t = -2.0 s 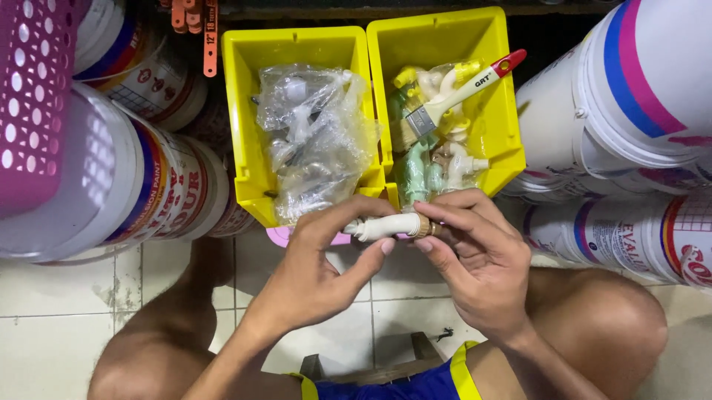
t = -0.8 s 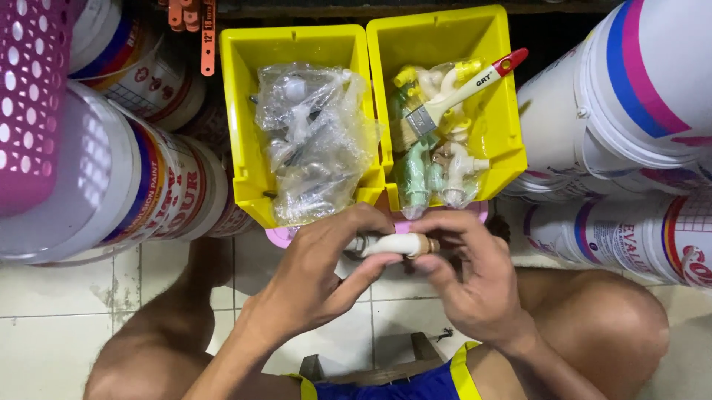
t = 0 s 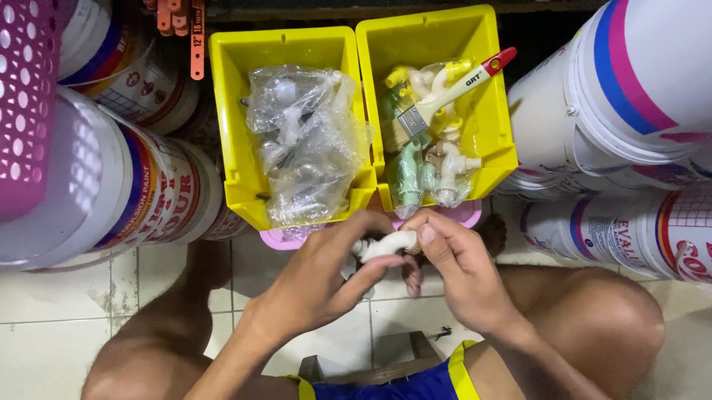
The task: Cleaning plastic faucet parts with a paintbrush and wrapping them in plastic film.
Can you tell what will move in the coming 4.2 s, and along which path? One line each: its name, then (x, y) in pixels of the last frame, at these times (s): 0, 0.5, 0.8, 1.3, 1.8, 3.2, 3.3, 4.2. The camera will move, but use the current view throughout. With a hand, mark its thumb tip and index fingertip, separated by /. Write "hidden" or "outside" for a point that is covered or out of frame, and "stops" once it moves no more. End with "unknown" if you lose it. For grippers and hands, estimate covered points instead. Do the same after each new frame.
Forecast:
white plastic faucet with brown nozzle: (389, 246) (396, 232) (384, 242) (386, 253) (383, 249) (363, 216) (363, 221) (470, 181)
clear plastic bag: (315, 169) (315, 169) (315, 169) (315, 169) (315, 169) (315, 169) (315, 169) (328, 136)
left hand: (398, 263)/(392, 236) (389, 250)/(388, 223) (363, 235)/(362, 218) (365, 237)/(375, 234) (363, 232)/(373, 221) (371, 239)/(365, 212) (372, 246)/(366, 216) (345, 212)/(341, 139)
right hand: (423, 233)/(401, 242) (411, 250)/(418, 216) (411, 244)/(410, 224) (404, 257)/(394, 253) (411, 264)/(400, 240) (391, 196)/(379, 202) (391, 200)/(383, 212) (493, 183)/(468, 153)

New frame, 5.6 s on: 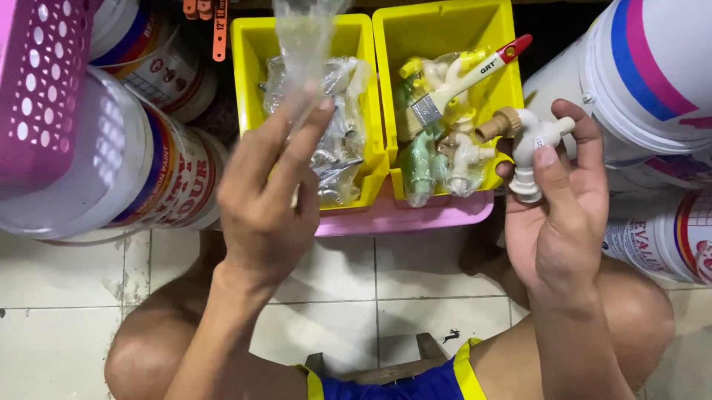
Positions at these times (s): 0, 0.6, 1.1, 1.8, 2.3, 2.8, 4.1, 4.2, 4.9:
white plastic faucet with brown nozzle: (532, 139) (526, 148) (515, 143) (479, 219) (470, 222) (471, 216) (425, 232) (423, 234) (418, 246)
clear plastic bag: (303, 56) (412, 201) (360, 208) (368, 225) (383, 228) (388, 233) (380, 257) (372, 270) (374, 263)
left hand: (298, 145)/(323, 115) (369, 230)/(404, 186) (340, 207)/(349, 166) (360, 217)/(363, 185) (368, 229)/(382, 215) (364, 228)/(373, 228) (387, 238)/(392, 233) (388, 232)/(390, 232) (401, 238)/(396, 220)
right hand: (542, 149)/(563, 108) (541, 163)/(564, 124) (500, 176)/(504, 130) (416, 224)/(422, 224) (415, 229)/(422, 227) (428, 227)/(426, 221) (430, 245)/(427, 219) (427, 247)/(425, 226) (404, 256)/(409, 216)

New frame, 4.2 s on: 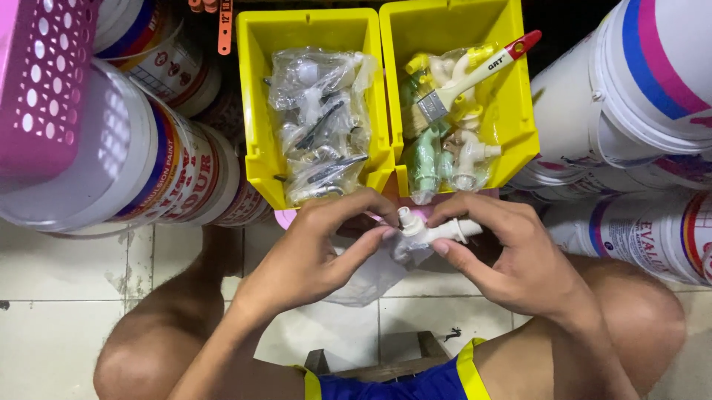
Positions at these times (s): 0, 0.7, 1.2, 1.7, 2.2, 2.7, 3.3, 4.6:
white plastic faucet with brown nozzle: (427, 231) (423, 244) (455, 177) (384, 193) (382, 182) (391, 165) (400, 168) (403, 167)
clear plastic bag: (376, 267) (378, 259) (419, 144) (333, 138) (340, 126) (378, 137) (395, 132) (399, 142)
left hand: (392, 228)/(395, 229) (405, 235)/(400, 217) (469, 327)/(435, 287) (347, 183)/(358, 171) (370, 194)/(363, 169) (396, 210)/(386, 172) (383, 203)/(390, 180) (384, 211)/(389, 201)
right hand: (431, 244)/(429, 224) (408, 253)/(413, 213) (467, 182)/(461, 177) (402, 242)/(408, 198) (394, 245)/(425, 171) (404, 228)/(425, 202) (405, 224)/(421, 203) (411, 216)/(422, 197)

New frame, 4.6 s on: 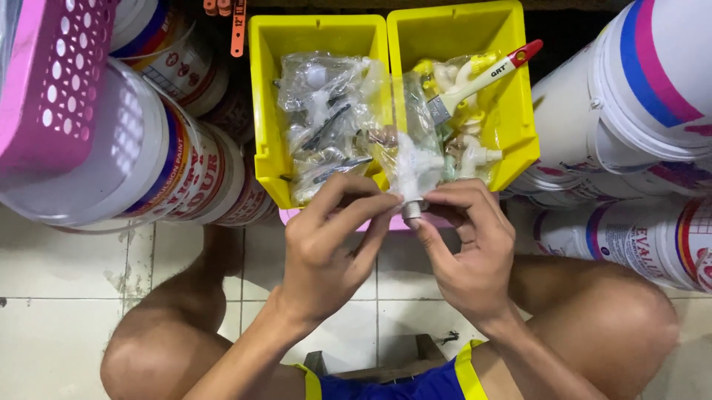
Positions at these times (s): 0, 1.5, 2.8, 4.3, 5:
white plastic faucet with brown nozzle: (409, 167) (400, 167) (384, 176) (383, 175) (373, 186)
clear plastic bag: (406, 142) (402, 161) (393, 185) (388, 186) (379, 202)
left hand: (391, 209)/(396, 199) (407, 218)/(393, 178) (375, 197)/(359, 160) (403, 210)/(387, 196) (400, 210)/(395, 200)
right hand: (416, 215)/(427, 197) (420, 226)/(428, 231) (446, 213)/(437, 202) (402, 224)/(398, 216) (403, 243)/(396, 232)

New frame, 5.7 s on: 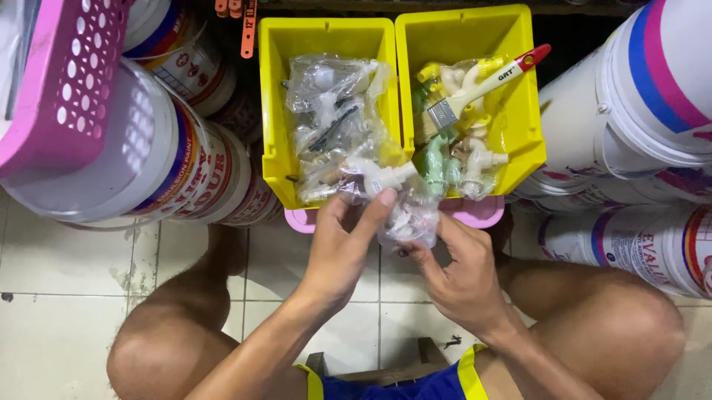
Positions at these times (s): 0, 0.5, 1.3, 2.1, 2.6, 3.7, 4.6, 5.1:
white plastic faucet with brown nozzle: (378, 179) (377, 176) (270, 123) (307, 103) (332, 109) stops
clear plastic bag: (389, 200) (385, 195) (302, 155) (312, 92) (329, 122) stops
paintbrush with red-tipped handle: (484, 89) (484, 89) (484, 89) (465, 49) (496, 25) (576, 91) (493, 110) (521, 119)
small brown faucet handle: (461, 150) (461, 150) (461, 150) hidden hidden hidden (490, 164) (487, 169)
left hand: (388, 197)/(393, 188) (399, 202)/(403, 201) (300, 146)/(301, 135) (308, 127)/(301, 88) (376, 151)/(366, 113) (442, 137)/(443, 148) (484, 178)/(477, 168) (313, 156)/(321, 149)
right hand: (406, 238)/(403, 218) (410, 230)/(408, 220) (449, 199)/(443, 190) (451, 125)/(440, 105) (476, 77)/(478, 52) (554, 129)/(551, 104) (496, 163)/(487, 158) (504, 171)/(507, 173)

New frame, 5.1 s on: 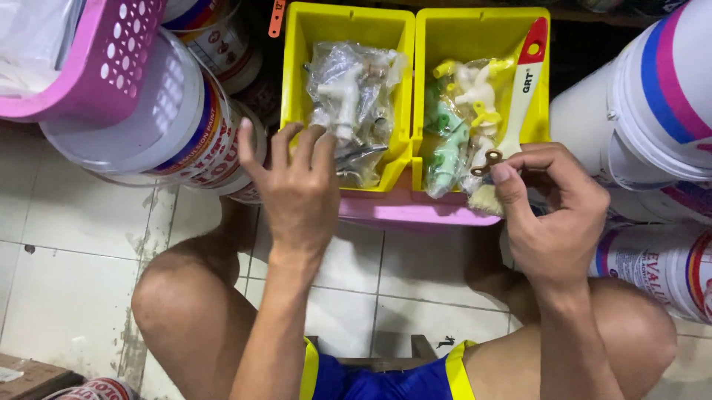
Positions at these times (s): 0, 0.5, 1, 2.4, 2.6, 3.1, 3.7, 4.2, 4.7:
white plastic faucet with brown nozzle: (345, 94) (335, 96) (324, 118) stops
clear plastic bag: (345, 106) (340, 117) (324, 78) stops
paintbrush with red-tipped handle: (518, 111) (539, 114) (490, 111) (463, 220) (470, 252) (474, 193) (489, 209) (504, 232) (484, 220)
small brown faucet handle: (487, 163) (503, 164) (463, 166) (399, 185) (399, 187) (398, 192) (394, 209) (390, 201) (385, 193)
left hand: (322, 136)/(330, 130) (306, 63)/(342, 66) (438, 152)/(443, 130) (385, 188)/(392, 187) (383, 185)/(392, 189) (385, 188)/(391, 211) (384, 189)/(388, 214) (377, 184)/(383, 210) (374, 177)/(378, 202)
right hand: (501, 163)/(505, 167) (521, 165)/(521, 171) (473, 167)/(476, 164) (434, 199)/(433, 186) (430, 214)/(432, 201) (437, 187)/(438, 171) (438, 203)/(438, 187) (440, 214)/(439, 203) (442, 203)/(431, 189)

